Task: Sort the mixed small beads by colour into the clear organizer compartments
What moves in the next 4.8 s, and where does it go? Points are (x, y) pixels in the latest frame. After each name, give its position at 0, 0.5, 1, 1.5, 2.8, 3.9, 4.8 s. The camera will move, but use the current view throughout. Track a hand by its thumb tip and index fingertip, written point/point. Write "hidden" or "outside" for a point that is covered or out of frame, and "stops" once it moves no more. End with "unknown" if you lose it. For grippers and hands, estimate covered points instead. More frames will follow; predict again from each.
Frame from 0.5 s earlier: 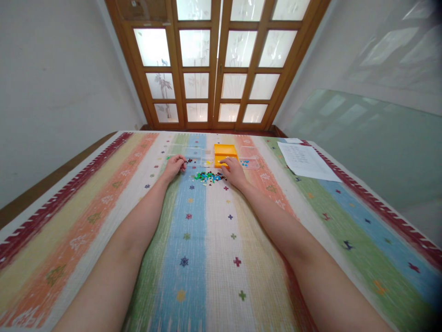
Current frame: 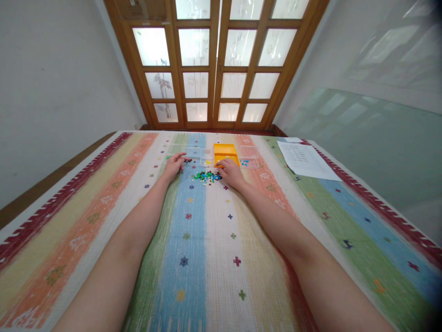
left hand: (185, 160)/(187, 155) (188, 169)/(191, 169) (191, 181)/(192, 181) (199, 181)/(196, 180) (205, 169)/(206, 170) (207, 170)/(210, 171) (202, 171)/(206, 171)
right hand: (219, 169)/(216, 168) (205, 185)/(204, 185) (206, 184)/(205, 185) (205, 184)/(203, 184) (223, 163)/(221, 164) (227, 162)/(225, 163) (224, 166)/(222, 167)

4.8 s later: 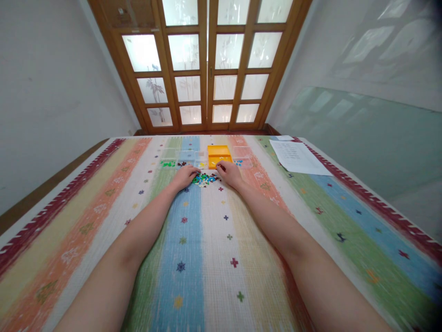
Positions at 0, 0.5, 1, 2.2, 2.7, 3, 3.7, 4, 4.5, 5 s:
small green bead: hidden (199, 173) (172, 156) (169, 160) hidden hidden hidden hidden hidden hidden
small green bead: hidden hidden hidden hidden hidden (204, 173) (184, 163) (175, 161) hidden hidden
left hand: (197, 174)/(201, 174) (198, 174)/(200, 175) (174, 159)/(175, 158) (170, 162)/(172, 161) (195, 170)/(198, 169) (204, 174)/(205, 172) (184, 165)/(185, 165) (176, 163)/(176, 163) (191, 173)/(192, 173) (193, 177)/(194, 177)
right hand: (218, 167)/(216, 168) (217, 169)/(215, 169) (217, 169)/(215, 170) (214, 174)/(213, 175) (213, 171)/(211, 171) stops

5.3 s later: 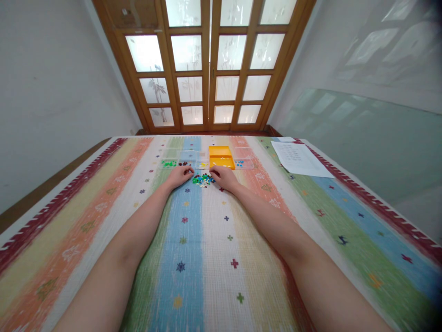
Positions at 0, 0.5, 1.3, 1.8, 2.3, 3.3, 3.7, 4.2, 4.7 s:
small green bead: (193, 172) (190, 167) (173, 160) hidden hidden hidden hidden hidden hidden
small dark red bead: hidden hidden hidden hidden (196, 176) (184, 163) hidden hidden hidden
left hand: (193, 175)/(194, 174) (190, 170)/(191, 168) (175, 163)/(175, 162) (197, 177)/(196, 177) (197, 179)/(198, 177) (183, 167)/(185, 165) (184, 163)/(186, 159) (195, 174)/(197, 173) (196, 176)/(197, 176)

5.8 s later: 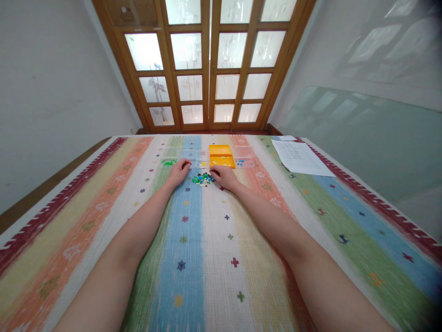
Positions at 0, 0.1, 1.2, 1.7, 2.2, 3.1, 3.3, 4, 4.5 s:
small dark red bead: hidden hidden hidden hidden (199, 174) (197, 168) (193, 164) hidden hidden
left hand: (189, 165)/(192, 165) (189, 165)/(191, 165) (186, 162)/(188, 159) (198, 175)/(202, 175) (197, 176)/(199, 176) (195, 170)/(200, 170) (192, 166)/(196, 167) (185, 164)/(188, 158) (192, 177)/(197, 176)

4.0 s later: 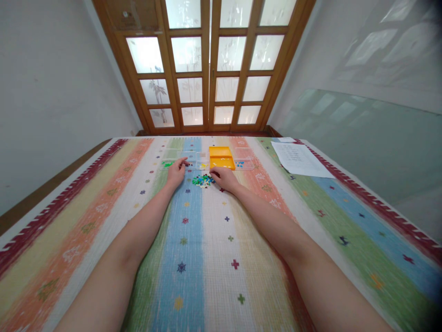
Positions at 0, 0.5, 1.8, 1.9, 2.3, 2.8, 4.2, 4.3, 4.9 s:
small green bead: hidden (194, 177) (192, 169) (190, 166) (171, 159) (170, 159) hidden hidden hidden
left hand: (185, 165)/(188, 159) (192, 179)/(197, 178) (192, 171)/(195, 171) (189, 168)/(192, 167) (170, 161)/(172, 158) (169, 162)/(171, 157) (187, 167)/(189, 165) (184, 166)/(187, 164) (183, 165)/(186, 160)

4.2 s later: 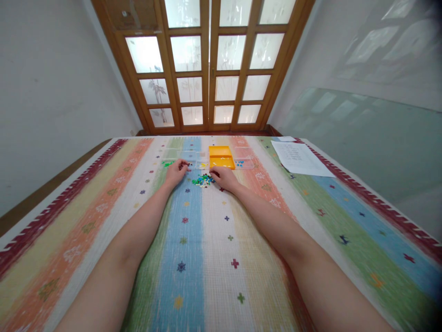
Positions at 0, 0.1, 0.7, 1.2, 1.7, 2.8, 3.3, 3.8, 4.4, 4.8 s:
small green bead: hidden hidden hidden hidden (195, 177) (184, 162) (169, 159) (170, 159) hidden hidden
left hand: (186, 167)/(189, 165) (184, 165)/(187, 163) (183, 165)/(186, 159) (191, 180)/(197, 179) (195, 179)/(196, 179) (184, 164)/(184, 162) (169, 160)/(169, 158) (171, 161)/(172, 157) (191, 176)/(193, 175) (192, 179)/(194, 178)

